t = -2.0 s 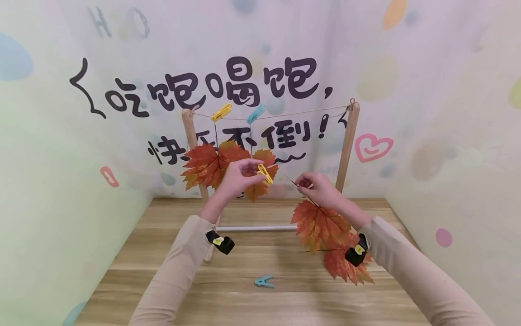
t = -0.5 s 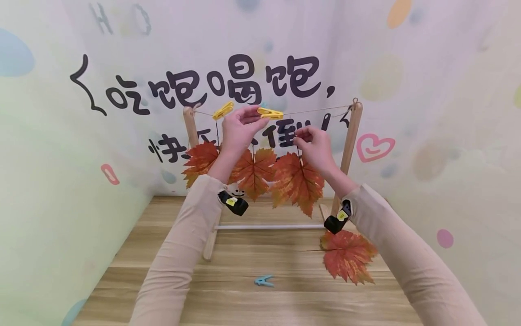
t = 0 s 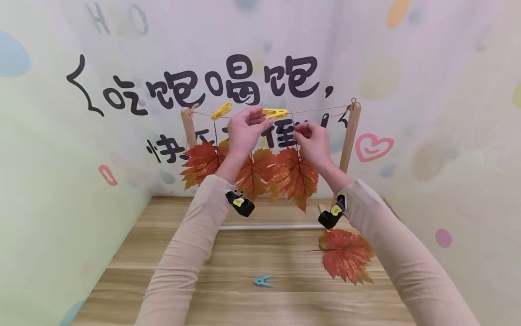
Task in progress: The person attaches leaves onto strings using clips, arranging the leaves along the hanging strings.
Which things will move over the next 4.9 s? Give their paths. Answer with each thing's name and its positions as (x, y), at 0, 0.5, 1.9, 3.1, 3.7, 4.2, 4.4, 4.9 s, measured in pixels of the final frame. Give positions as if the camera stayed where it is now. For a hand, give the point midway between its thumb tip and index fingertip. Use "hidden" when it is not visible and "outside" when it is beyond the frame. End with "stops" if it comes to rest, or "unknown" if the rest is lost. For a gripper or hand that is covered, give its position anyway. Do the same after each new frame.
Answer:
yellow clothespin: (275, 113) (278, 99) (282, 107) (283, 109) stops
red-orange maple leaf: (295, 177) (294, 175) (292, 174) (287, 170) stops
left hand: (268, 114) (271, 98) (278, 103) (277, 103) (278, 105) (272, 103) (272, 102) (273, 109)

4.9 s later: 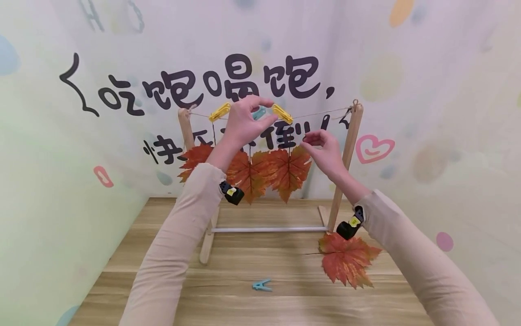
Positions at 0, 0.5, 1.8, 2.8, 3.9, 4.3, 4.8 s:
red-orange maple leaf: (348, 259) (348, 259) (348, 259) (348, 259) (357, 265) (357, 273) (342, 269)
left hand: (274, 111) (264, 132) (263, 206) (263, 239) (266, 258) (267, 264) (270, 275)
right hand: (302, 140) (312, 159) (317, 226) (309, 250) (306, 258) (308, 255) (302, 243)

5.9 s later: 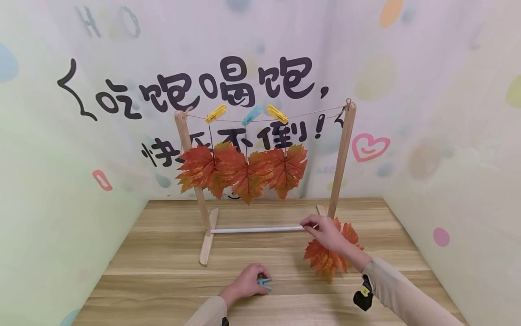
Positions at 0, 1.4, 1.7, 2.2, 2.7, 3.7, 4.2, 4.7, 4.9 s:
blue clothespin: (264, 283) (271, 210) (272, 192) (276, 177) (281, 159) (294, 116) (295, 107) (301, 105) (303, 104)
red-orange maple leaf: (332, 248) (326, 234) (320, 228) (314, 220) (313, 205) (312, 177) (315, 172) stops
left hand: (269, 286) (274, 212) (274, 194) (277, 177) (281, 155) (289, 113) (291, 105) (295, 102) (297, 101)
right hand: (301, 226) (298, 206) (296, 195) (298, 182) (305, 162) (310, 130) (313, 122) stops

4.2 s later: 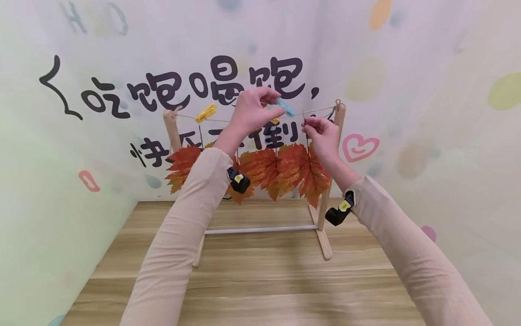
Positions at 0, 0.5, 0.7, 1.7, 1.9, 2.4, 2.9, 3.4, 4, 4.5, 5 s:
left hand: (282, 105) (286, 102) (287, 101) (288, 102) (288, 104) (288, 105) (288, 106) (288, 104) (278, 103) (267, 122) (257, 152)
right hand: (304, 123) (304, 123) (303, 124) (302, 122) (301, 123) (301, 123) (301, 123) (301, 125) (307, 129) (312, 142) (315, 163)

